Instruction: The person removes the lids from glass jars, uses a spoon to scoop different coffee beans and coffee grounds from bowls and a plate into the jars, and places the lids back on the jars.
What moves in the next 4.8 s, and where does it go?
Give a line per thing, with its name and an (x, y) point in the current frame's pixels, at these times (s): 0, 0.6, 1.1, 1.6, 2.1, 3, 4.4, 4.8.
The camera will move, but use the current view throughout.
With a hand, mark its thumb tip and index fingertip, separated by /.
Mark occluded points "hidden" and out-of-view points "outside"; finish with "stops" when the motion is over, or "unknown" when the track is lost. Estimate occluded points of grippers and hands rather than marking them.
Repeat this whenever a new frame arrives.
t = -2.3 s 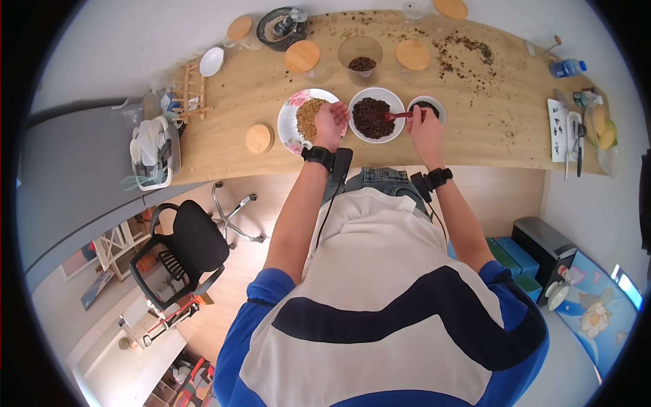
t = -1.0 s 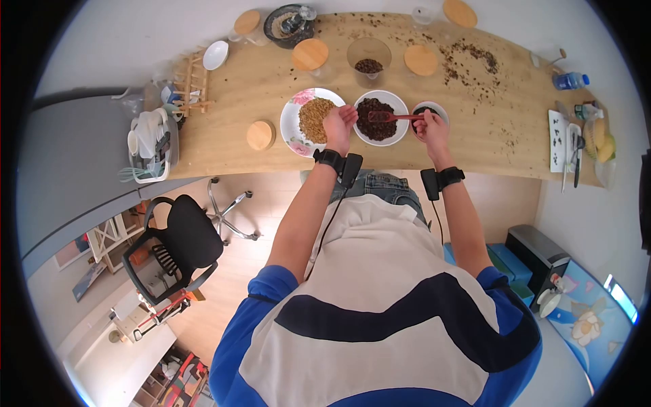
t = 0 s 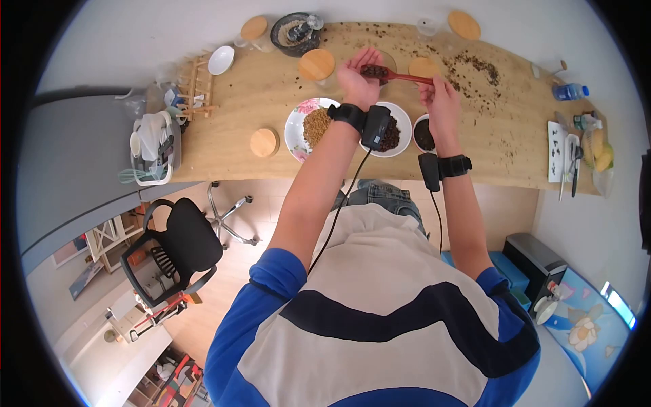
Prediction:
reddish-brown wooden spoon: (401, 76) (391, 76) (385, 122) (387, 133) (411, 133) (402, 128) (405, 86) (404, 66)
left hand: (346, 58)/(366, 47) (322, 64)/(340, 54) (313, 99)/(328, 92) (348, 113)/(359, 113) (351, 115)/(359, 116) (348, 115)/(358, 117) (352, 71)/(367, 61) (324, 67)/(339, 59)
right hand: (439, 76)/(430, 81) (400, 83)/(401, 76) (396, 136)/(395, 127) (396, 145)/(396, 137) (422, 130)/(425, 130) (425, 122)/(420, 129) (441, 85)/(433, 96) (428, 65)/(423, 69)

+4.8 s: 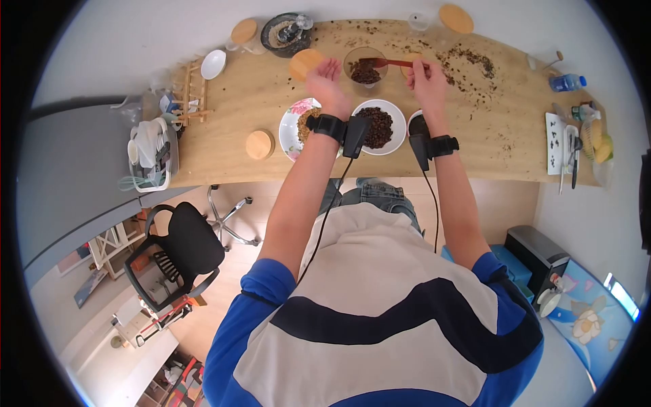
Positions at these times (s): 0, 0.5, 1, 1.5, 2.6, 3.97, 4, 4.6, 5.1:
reddish-brown wooden spoon: (395, 63) (422, 92) (378, 126) (379, 131) (393, 125) (398, 121) (398, 120) (399, 73) (403, 78)
left hand: (314, 68)/(328, 59) (304, 96)/(316, 93) (309, 109)/(321, 107) (326, 119)/(336, 118) (342, 121)/(351, 121) (349, 113)/(365, 104) (351, 111)/(367, 102) (324, 81)/(341, 70) (321, 97)/(333, 95)
right hand: (418, 61)/(414, 65) (444, 107)/(443, 100) (385, 132)/(383, 123) (392, 137)/(390, 131) (411, 115)/(408, 122) (426, 112)/(422, 120) (426, 112)/(421, 119) (431, 69)/(426, 77) (426, 89)/(425, 89)

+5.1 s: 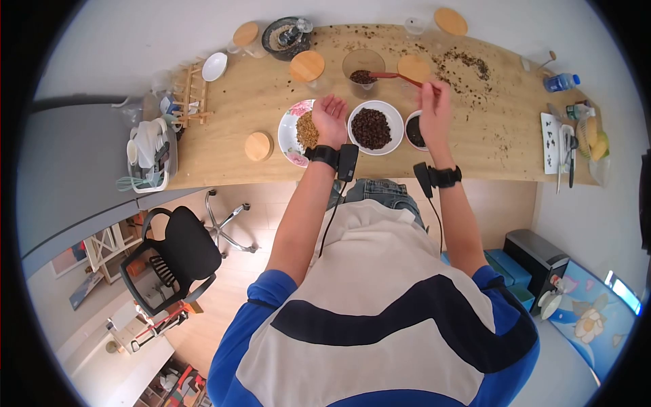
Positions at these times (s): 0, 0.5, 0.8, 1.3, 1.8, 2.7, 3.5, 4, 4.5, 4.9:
reddish-brown wooden spoon: (401, 76) (377, 122) (378, 125) (374, 128) (379, 123) (405, 126) (392, 123) (392, 128) (394, 127) (391, 121)
left hand: (320, 97)/(332, 95) (320, 111)/(329, 110) (319, 114)/(328, 113) (320, 116)/(328, 115) (328, 118)/(333, 118) (348, 130)/(349, 134) (350, 130)/(347, 132) (348, 128)/(349, 131) (333, 113)/(341, 113) (341, 111)/(360, 104)
right hand: (423, 86)/(422, 87) (387, 130)/(388, 122) (388, 131)/(388, 125) (382, 134)/(382, 128) (388, 127)/(389, 121) (413, 120)/(417, 120) (404, 114)/(408, 121) (407, 116)/(407, 126) (411, 118)/(411, 128) (413, 110)/(414, 119)

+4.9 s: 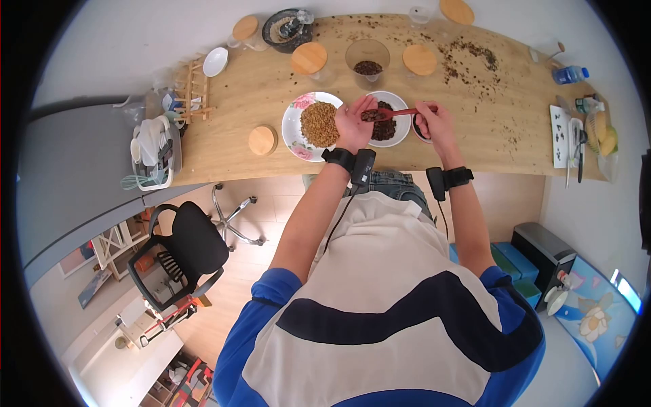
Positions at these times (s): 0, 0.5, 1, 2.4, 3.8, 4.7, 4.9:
reddish-brown wooden spoon: (397, 113) (393, 71) (396, 60) (414, 117) (405, 113) (397, 58) (397, 56)
left hand: (345, 103)/(365, 96) (333, 68)/(352, 51) (317, 69)/(337, 61) (362, 129)/(362, 137) (346, 107)/(358, 110) (328, 53)/(347, 41) (322, 52)/(336, 41)
right hand: (420, 102)/(420, 111) (416, 65)/(417, 73) (411, 59)/(411, 58) (424, 114)/(426, 115) (428, 106)/(423, 114) (425, 58)/(418, 62) (419, 55)/(413, 57)

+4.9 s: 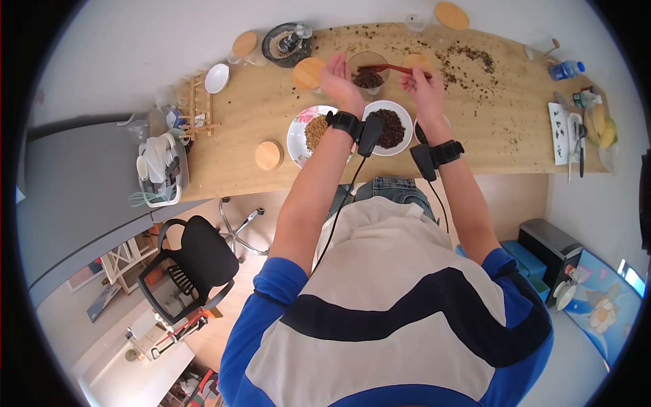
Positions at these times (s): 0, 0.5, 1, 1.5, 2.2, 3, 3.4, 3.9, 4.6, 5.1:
reddish-brown wooden spoon: (396, 68) (409, 113) (388, 127) (413, 124) (400, 124) (408, 122) (404, 103) (396, 63) (422, 86) (395, 127)
left hand: (322, 67)/(335, 55) (354, 111)/(353, 126) (367, 143)/(374, 138) (365, 141)/(371, 144) (368, 137)/(369, 145) (356, 127)/(370, 130) (356, 96)/(373, 81) (332, 55)/(351, 42) (351, 103)/(354, 121) (368, 140)/(373, 144)
right hand: (417, 66)/(411, 68) (427, 111)/(428, 110) (397, 139)/(398, 133) (425, 121)/(425, 121) (420, 113)/(415, 121) (432, 110)/(427, 119) (434, 92)/(428, 100) (426, 58)/(417, 67) (446, 93)/(445, 91) (399, 131)/(400, 125)

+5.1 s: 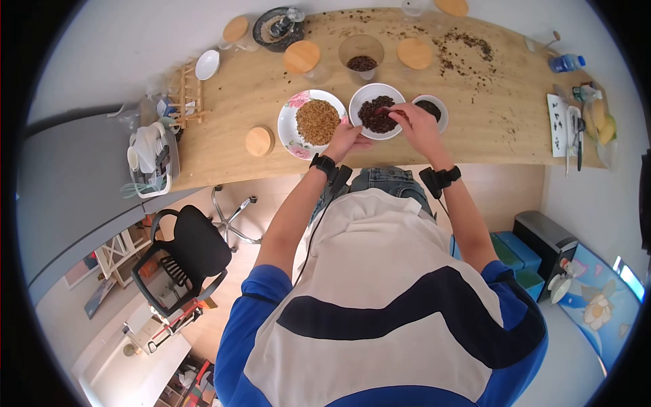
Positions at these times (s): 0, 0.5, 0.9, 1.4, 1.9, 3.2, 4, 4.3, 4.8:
reddish-brown wooden spoon: (390, 111) (406, 112) (397, 111) (404, 109) (403, 90) (412, 65) (410, 106) (401, 110) (396, 110)
left hand: (361, 125)/(367, 129) (363, 123)/(363, 133) (361, 122)/(362, 130) (351, 116)/(352, 129) (353, 82)/(370, 68) (348, 100)/(348, 111) (355, 120)/(356, 129) stops
right hand: (393, 115)/(394, 109) (420, 103)/(418, 111) (416, 99)/(411, 107) (430, 99)/(424, 106) (435, 81)/(429, 89) (432, 69)/(431, 67) (421, 104)/(423, 105) (420, 100)/(415, 108) (419, 100)/(413, 108)

